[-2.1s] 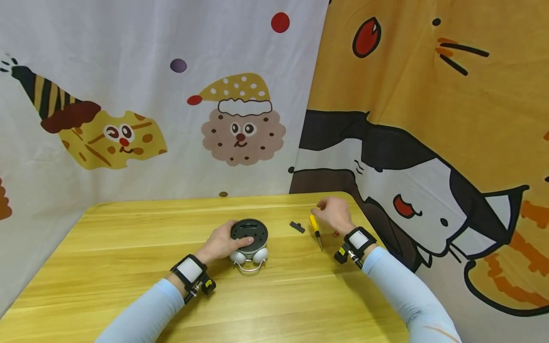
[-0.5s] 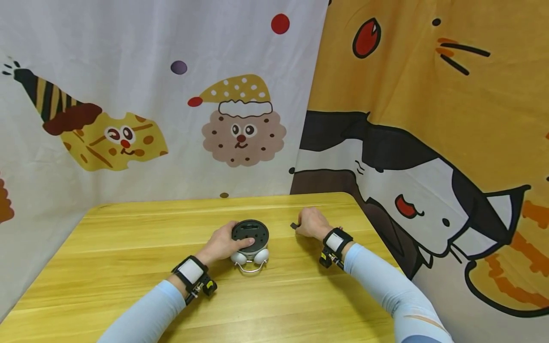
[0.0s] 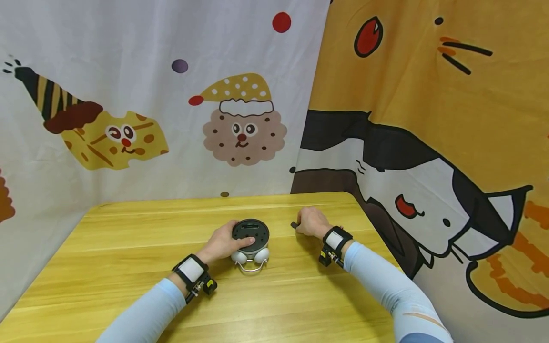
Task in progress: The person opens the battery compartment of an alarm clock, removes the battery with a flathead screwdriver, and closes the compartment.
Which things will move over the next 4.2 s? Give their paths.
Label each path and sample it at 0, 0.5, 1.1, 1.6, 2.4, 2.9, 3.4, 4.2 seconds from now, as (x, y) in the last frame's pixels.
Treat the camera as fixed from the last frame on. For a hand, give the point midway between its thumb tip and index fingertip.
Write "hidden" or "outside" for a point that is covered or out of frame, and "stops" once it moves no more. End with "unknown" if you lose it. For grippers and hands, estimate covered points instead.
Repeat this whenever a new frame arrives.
small black battery cover: (296, 226) (295, 227) (289, 226) (281, 221) (264, 217) (252, 223) (248, 224) (247, 225)
right hand: (301, 230) (300, 229) (293, 226) (284, 219) (266, 215) (254, 221) (251, 222) (250, 224)

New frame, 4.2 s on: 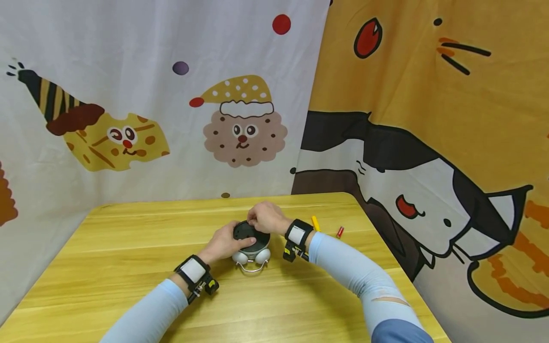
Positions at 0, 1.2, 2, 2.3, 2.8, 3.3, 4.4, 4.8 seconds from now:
left hand: (251, 234) (251, 234) (251, 242) (250, 253) (247, 252) (247, 253) (244, 250) (247, 248)
right hand: (251, 225) (252, 228) (264, 239) (267, 249) (264, 255) (262, 254) (262, 251) (263, 248)

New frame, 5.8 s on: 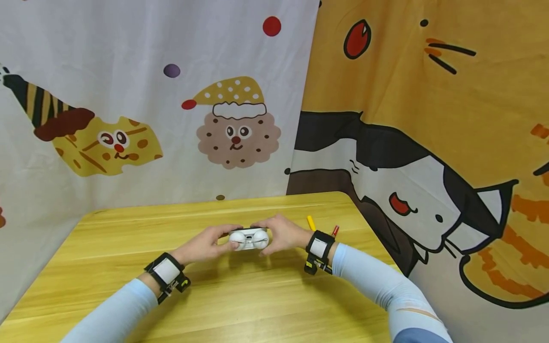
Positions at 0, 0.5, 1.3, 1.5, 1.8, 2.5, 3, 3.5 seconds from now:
left hand: (244, 237) (243, 241) (243, 232) (242, 228) (240, 226) (238, 225) (236, 231) (235, 232)
right hand: (257, 244) (258, 241) (257, 231) (257, 227) stops

